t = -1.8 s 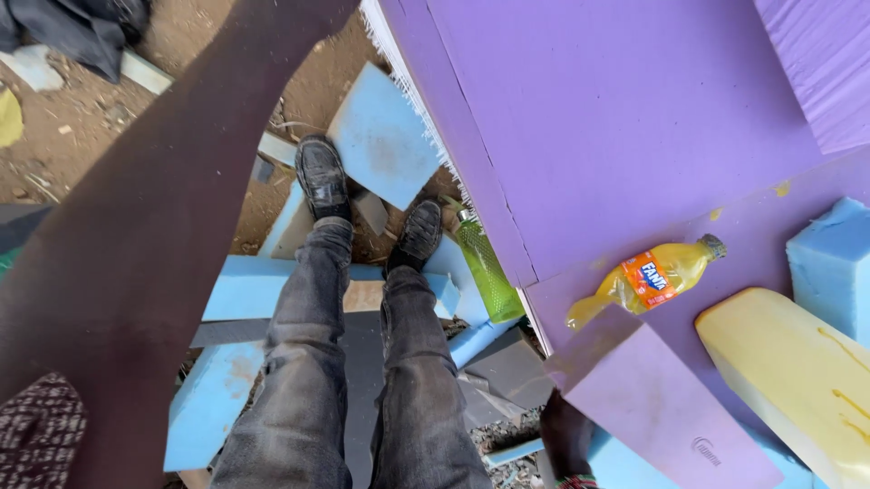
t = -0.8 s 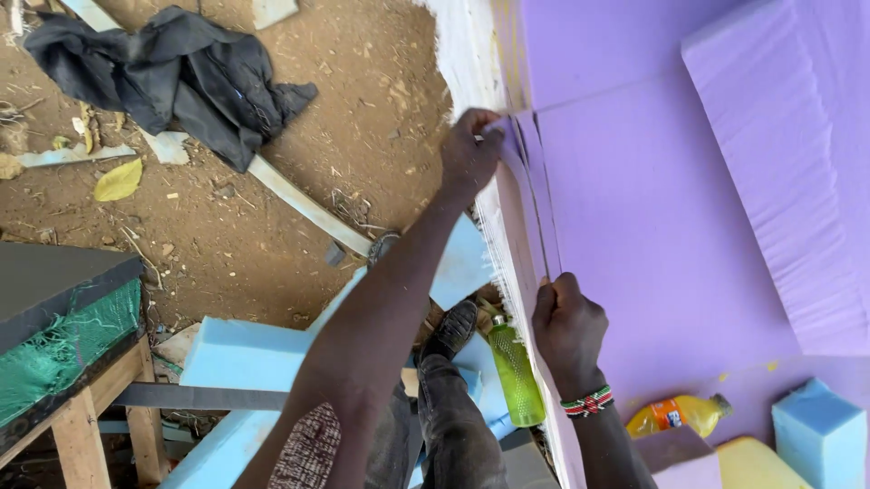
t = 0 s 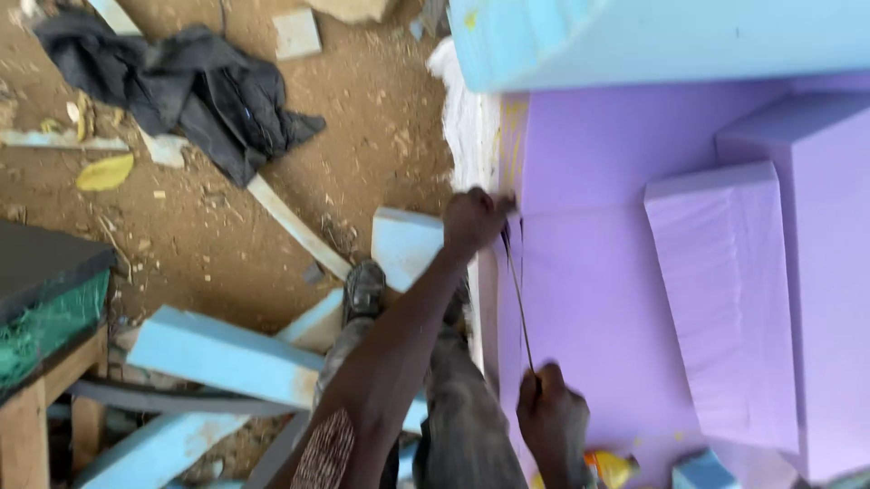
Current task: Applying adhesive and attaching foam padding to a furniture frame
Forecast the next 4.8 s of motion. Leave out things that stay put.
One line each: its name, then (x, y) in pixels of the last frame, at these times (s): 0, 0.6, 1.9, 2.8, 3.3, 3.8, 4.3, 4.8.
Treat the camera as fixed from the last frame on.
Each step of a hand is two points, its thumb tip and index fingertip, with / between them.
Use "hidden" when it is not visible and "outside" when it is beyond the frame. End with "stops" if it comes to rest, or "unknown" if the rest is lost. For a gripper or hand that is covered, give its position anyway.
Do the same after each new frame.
long thin knife: (519, 306) (508, 266) (490, 225) (493, 226) (501, 252) (506, 274) (509, 283) (509, 288)
thin purple foam strip: (507, 306) (507, 314) (506, 314) (506, 311) (508, 315) (510, 323) stops
left hand: (513, 196)/(491, 214) (482, 205)/(478, 216) (476, 215)/(477, 221) (471, 213)/(474, 200) (468, 219)/(480, 210) (468, 220)/(477, 213) (463, 226)/(473, 215) (458, 229)/(467, 219)
right hand: (531, 373)/(539, 384) (528, 351)/(519, 308) (513, 306)/(503, 277) (521, 304)/(511, 270) (525, 333)/(513, 293) (532, 357)/(518, 316) (541, 367)/(523, 333) (540, 368)/(524, 333)

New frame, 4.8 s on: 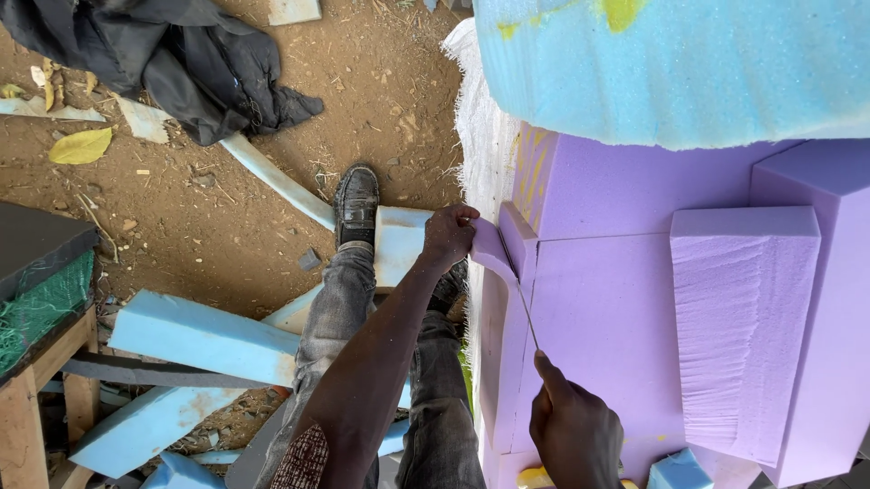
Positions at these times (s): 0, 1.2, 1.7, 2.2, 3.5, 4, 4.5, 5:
long thin knife: (525, 307) (501, 258) (509, 279) (514, 299) (507, 296) (508, 303) (504, 300) (504, 309)
thin purple foam strip: (511, 312) (505, 311) (506, 311) (508, 313) (505, 313) (501, 310) (496, 309) (491, 312)
left hand: (470, 229)/(480, 218) (457, 236)/(464, 223) (451, 240)/(459, 227) (444, 241)/(450, 230) (426, 257)/(435, 247) (421, 263)/(429, 252) (416, 267)/(422, 257) (409, 276)/(414, 267)
right hand: (552, 394)/(537, 356) (523, 327)/(513, 300) (532, 349)/(521, 322) (537, 377)/(526, 349) (530, 367)/(518, 337) (530, 382)/(519, 345) (527, 379)/(517, 343) (528, 390)/(517, 352)

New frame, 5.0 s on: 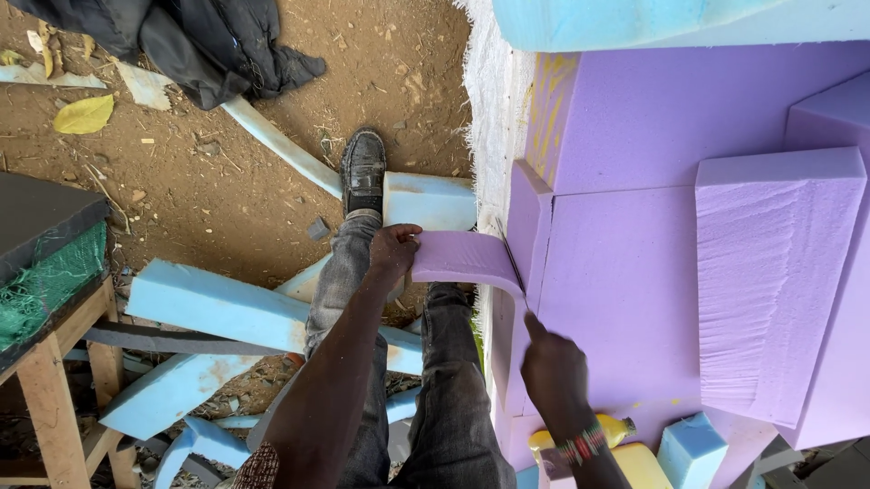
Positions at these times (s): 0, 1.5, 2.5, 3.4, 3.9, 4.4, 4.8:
long thin knife: (514, 270) (543, 355) (504, 278) (515, 320) (515, 322) (517, 329) (521, 342)
thin purple foam strip: (500, 276) (501, 284) (487, 281) (481, 286) (475, 292) (468, 294) (466, 296)
left hand: (417, 240)/(422, 232) (474, 315)/(489, 249) (463, 306)/(471, 255) (446, 308)/(459, 257) (443, 311)/(452, 264) (433, 319)/(446, 269) (433, 319)/(442, 272)
right hand: (538, 350)/(527, 313) (579, 450)/(569, 410) (526, 328)/(516, 308) (539, 392)/(526, 365) (536, 397)/(524, 367) (540, 410)/(528, 375) (545, 423)/(534, 386)

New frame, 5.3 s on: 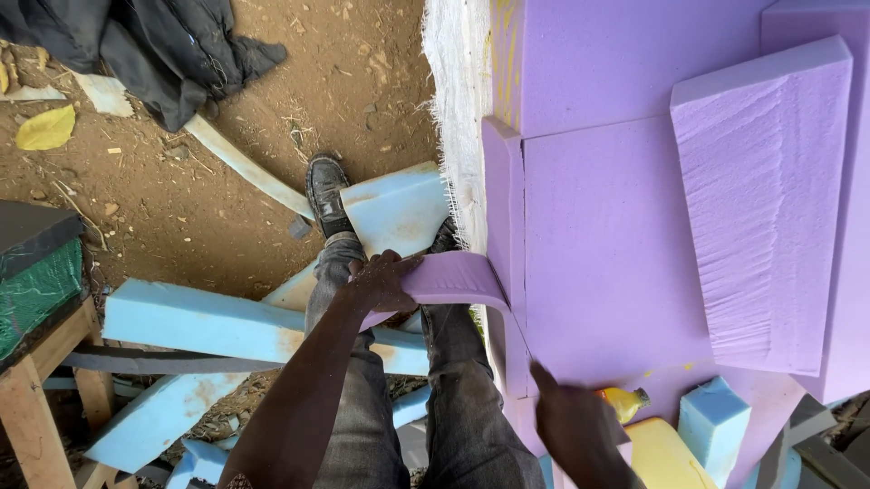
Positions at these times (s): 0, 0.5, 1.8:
long thin knife: (515, 319) hidden (594, 148)
thin purple foam strip: (449, 280) (477, 233) (451, 269)
left hand: (418, 306)/(420, 260) (548, 191)/(489, 169) (512, 273)/(480, 216)

